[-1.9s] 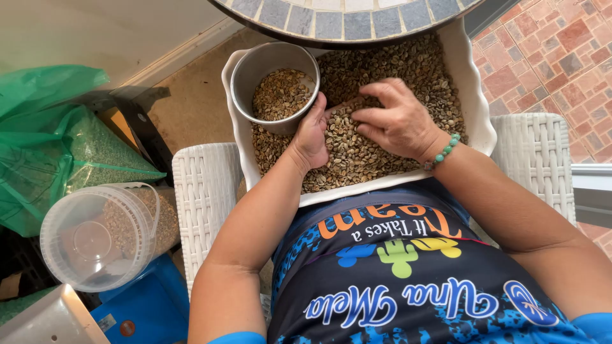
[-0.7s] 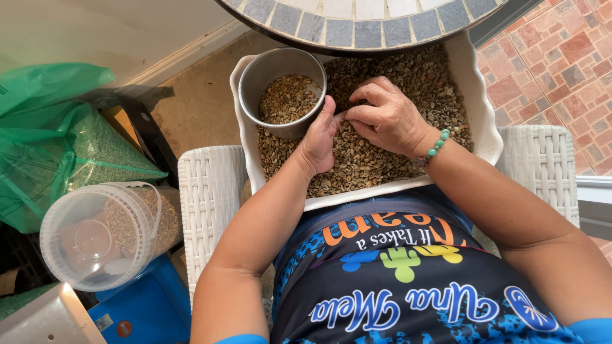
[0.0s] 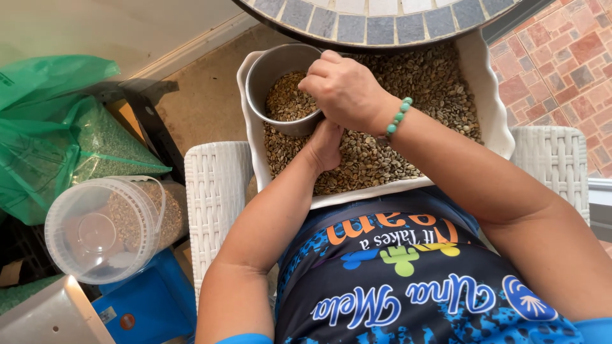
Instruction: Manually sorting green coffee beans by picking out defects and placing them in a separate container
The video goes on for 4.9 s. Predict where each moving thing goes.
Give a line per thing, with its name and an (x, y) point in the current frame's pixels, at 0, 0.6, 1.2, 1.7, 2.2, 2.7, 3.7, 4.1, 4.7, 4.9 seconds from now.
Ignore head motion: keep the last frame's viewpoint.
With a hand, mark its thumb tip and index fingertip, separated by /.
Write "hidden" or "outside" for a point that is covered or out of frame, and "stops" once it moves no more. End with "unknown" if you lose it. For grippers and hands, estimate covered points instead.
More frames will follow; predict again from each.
round metal cup: (287, 88) (290, 114) (289, 102) stops
left hand: (356, 122)/(358, 110) (352, 115)/(319, 126) (362, 96)/(372, 99) (378, 79)/(368, 93) (361, 78)/(389, 101) (362, 75)/(394, 101) (360, 75)/(400, 101) (364, 74)/(406, 103) (360, 74)/(402, 104) (359, 74)/(400, 103)
right hand: (313, 84)/(305, 88) (304, 147)/(320, 141) (414, 121)/(410, 91) (419, 131)/(403, 100) (413, 137)/(390, 110) (421, 172)/(426, 132) (407, 133)/(402, 124) (407, 128)/(410, 115) (415, 111)/(415, 115) (399, 123)/(396, 122)

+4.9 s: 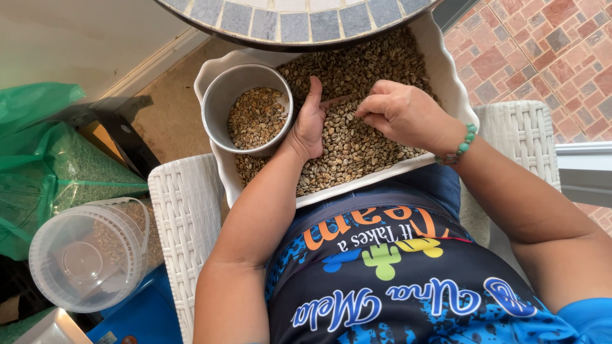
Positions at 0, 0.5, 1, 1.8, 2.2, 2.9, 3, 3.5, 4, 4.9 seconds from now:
left hand: (314, 72)/(363, 96) (317, 73)/(362, 97) (316, 74)/(366, 98) (311, 75)/(366, 96) (311, 76)/(364, 96) (309, 77)/(362, 97) (311, 76)/(363, 97) (310, 76)/(362, 94) (309, 76)/(358, 93) (300, 75)/(348, 92)
right hand: (365, 117)/(361, 116) (357, 112)/(354, 104) (355, 106)/(357, 107) (365, 101)/(365, 101) (369, 101)/(366, 101) (361, 125)/(364, 123) (362, 121)/(367, 120) (365, 108)/(367, 109) (372, 138)/(371, 134) (272, 114)/(281, 120)

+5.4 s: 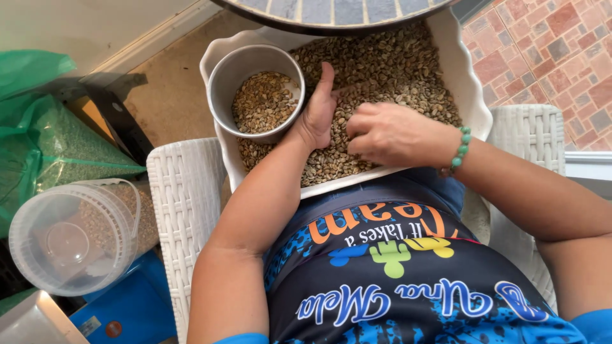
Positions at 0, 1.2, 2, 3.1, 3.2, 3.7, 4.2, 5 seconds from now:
left hand: (323, 63)/(363, 78) (324, 64)/(365, 84) (327, 64)/(365, 81) (335, 56)/(383, 83) (332, 57)/(382, 86) (334, 56)/(383, 87) (335, 56)/(383, 86) (341, 58)/(378, 80)
right hand: (355, 152)/(365, 152) (375, 138)/(366, 138) (408, 157)/(410, 165) (405, 112)/(389, 97) (404, 113)/(389, 96) (397, 121)/(388, 97) (387, 106)/(381, 105) (383, 110)/(377, 101)

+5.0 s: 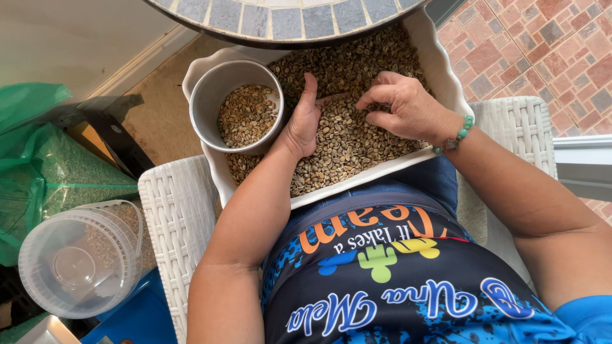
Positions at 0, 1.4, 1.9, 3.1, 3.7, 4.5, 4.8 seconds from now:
left hand: (318, 69)/(361, 85) (308, 71)/(355, 99) (306, 76)/(349, 87) (313, 75)/(339, 79) (302, 78)/(340, 81) (302, 77)/(339, 83) (304, 80)/(346, 88)
right hand: (367, 115)/(360, 107) (344, 116)/(354, 112) (313, 108)/(323, 108) (354, 58)/(359, 49) (334, 111)/(340, 102) (419, 60)/(436, 41) (437, 73)/(448, 78)

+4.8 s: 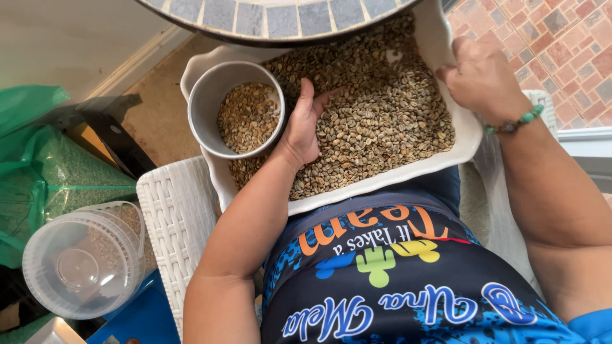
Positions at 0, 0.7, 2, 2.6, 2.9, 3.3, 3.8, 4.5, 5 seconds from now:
left hand: (302, 80)/(345, 86) (352, 58)/(359, 76) (339, 64)/(387, 90) (335, 68)/(381, 91) (329, 66)/(380, 92) (330, 66)/(382, 92) (324, 67)/(377, 91) (331, 64)/(380, 92) (333, 88)/(377, 108)
right hand: (438, 70)/(450, 74) (440, 71)/(451, 70) (366, 139)/(368, 134) (367, 129)/(372, 134) (380, 114)/(383, 118) (381, 110)/(383, 116) (374, 116)/(368, 112) (367, 118)/(372, 117) (369, 130)/(375, 131)

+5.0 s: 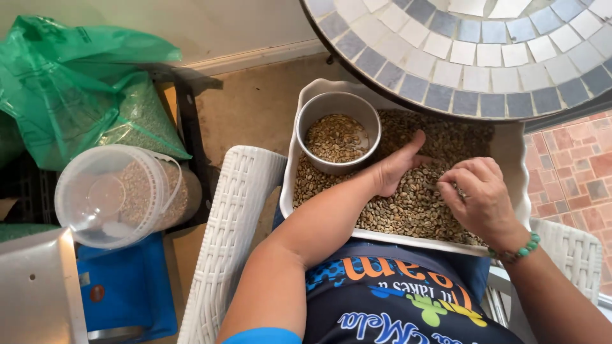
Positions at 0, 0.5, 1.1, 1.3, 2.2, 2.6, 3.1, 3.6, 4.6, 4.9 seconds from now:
left hand: (418, 131)/(441, 164) (415, 118)/(419, 132) (440, 113)/(459, 134) (442, 104)/(455, 127) (425, 95)/(456, 137) (421, 90)/(463, 131) (415, 93)/(460, 133) (422, 98)/(457, 120) (427, 90)/(431, 116) (425, 93)/(438, 118)
right hand: (440, 179)/(445, 182) (360, 123)/(355, 130) (449, 120)/(438, 115) (464, 119)/(455, 114) (460, 114)/(459, 105) (449, 115)/(461, 109) (452, 125)/(448, 122) (463, 121)/(463, 117) (444, 131)/(434, 131) (462, 134)/(446, 131)

